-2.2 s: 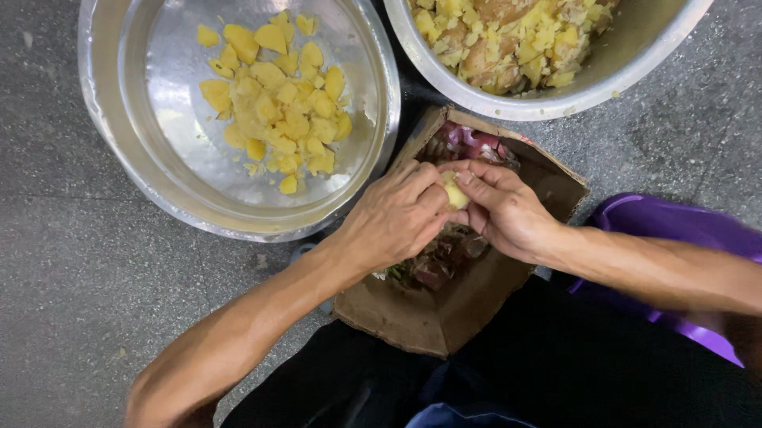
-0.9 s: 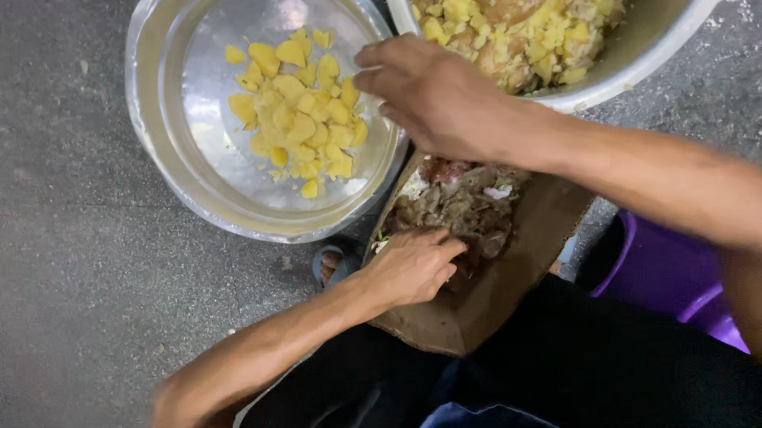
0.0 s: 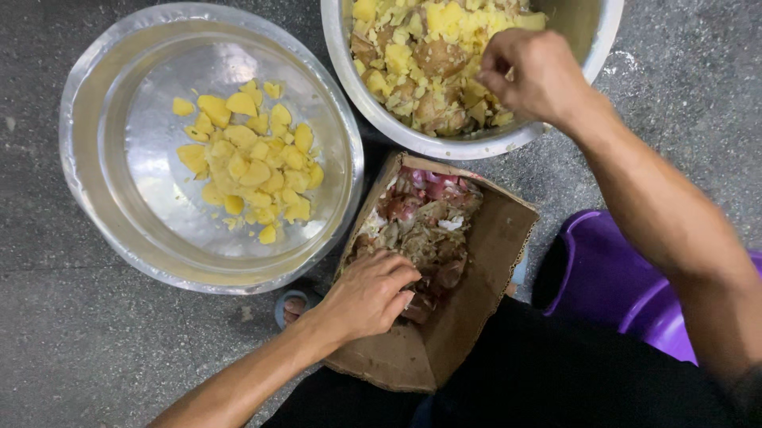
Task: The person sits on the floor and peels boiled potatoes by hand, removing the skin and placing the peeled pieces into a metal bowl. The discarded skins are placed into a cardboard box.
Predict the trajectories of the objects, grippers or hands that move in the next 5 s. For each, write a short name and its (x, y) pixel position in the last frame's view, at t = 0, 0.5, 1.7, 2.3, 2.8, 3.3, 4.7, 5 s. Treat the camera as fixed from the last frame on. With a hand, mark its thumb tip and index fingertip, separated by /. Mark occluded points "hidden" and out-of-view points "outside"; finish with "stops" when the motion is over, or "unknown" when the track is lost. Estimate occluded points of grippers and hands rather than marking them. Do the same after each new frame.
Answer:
small boiled potato piece: hidden hidden hidden hidden hidden hidden (427, 222) (426, 207)
left hand: (408, 295)/(413, 277) (407, 298)/(410, 283) (403, 296)/(408, 278) (406, 290)/(409, 273) (405, 283)/(408, 265) (403, 280)/(406, 266) (417, 238)/(411, 226) (405, 246)/(399, 235)
right hand: (484, 68)/(489, 70) (425, 103)/(416, 98) (388, 70)/(387, 55) (448, 7)/outside (422, 34)/(410, 9) (425, 21)/(425, 10) (431, 243)/(417, 215) (432, 213)/(414, 214)

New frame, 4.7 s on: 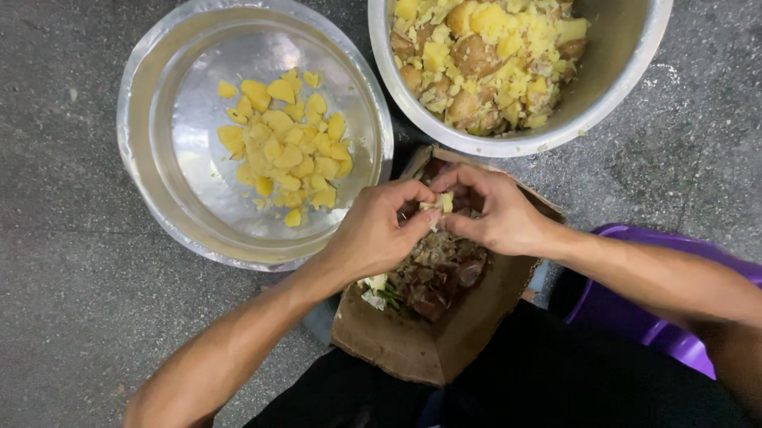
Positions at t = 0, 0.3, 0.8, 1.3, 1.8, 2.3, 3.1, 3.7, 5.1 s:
thin tan potato skin: (433, 214) (431, 216) (413, 235) (410, 220) hidden hidden hidden hidden hidden
left hand: (433, 214)/(429, 203) (420, 220)/(415, 211) (409, 242)/(412, 232) (397, 213)/(406, 205) (307, 184)/(301, 159) (314, 185)/(312, 165) (282, 170)/(276, 149) (287, 174)/(283, 154) (297, 175)/(294, 157)
right hand: (445, 225)/(435, 196) (450, 195)/(432, 194) (362, 168)/(335, 139) (430, 222)/(428, 215) (473, 261)/(453, 248) (517, 69)/(516, 45) (473, 41)/(495, 9) outside/(499, 6) (484, 99)/(475, 102)

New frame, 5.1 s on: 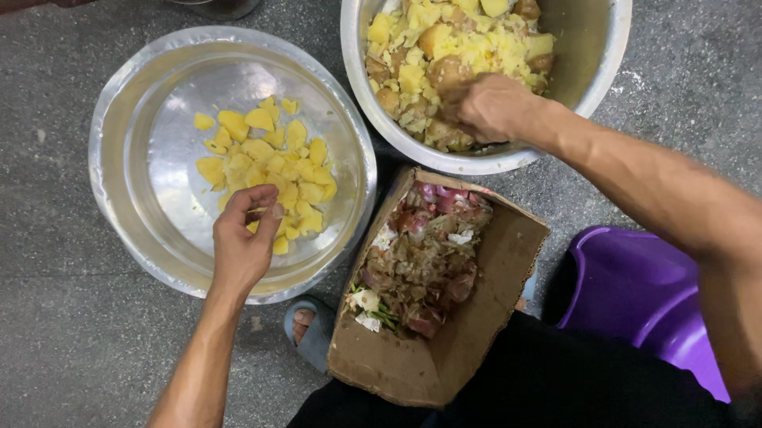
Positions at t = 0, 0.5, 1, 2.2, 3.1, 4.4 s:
left hand: (278, 206)/(273, 188) (281, 206)/(278, 191) (283, 207)/(280, 191) (406, 231)/(402, 229) (369, 241)/(364, 236) (404, 295)/(399, 284)
right hand: (452, 114)/(444, 117) (454, 121)/(445, 117) (449, 113)/(430, 109) (440, 231)/(405, 209) (435, 208)/(408, 198) (456, 148)/(452, 152)

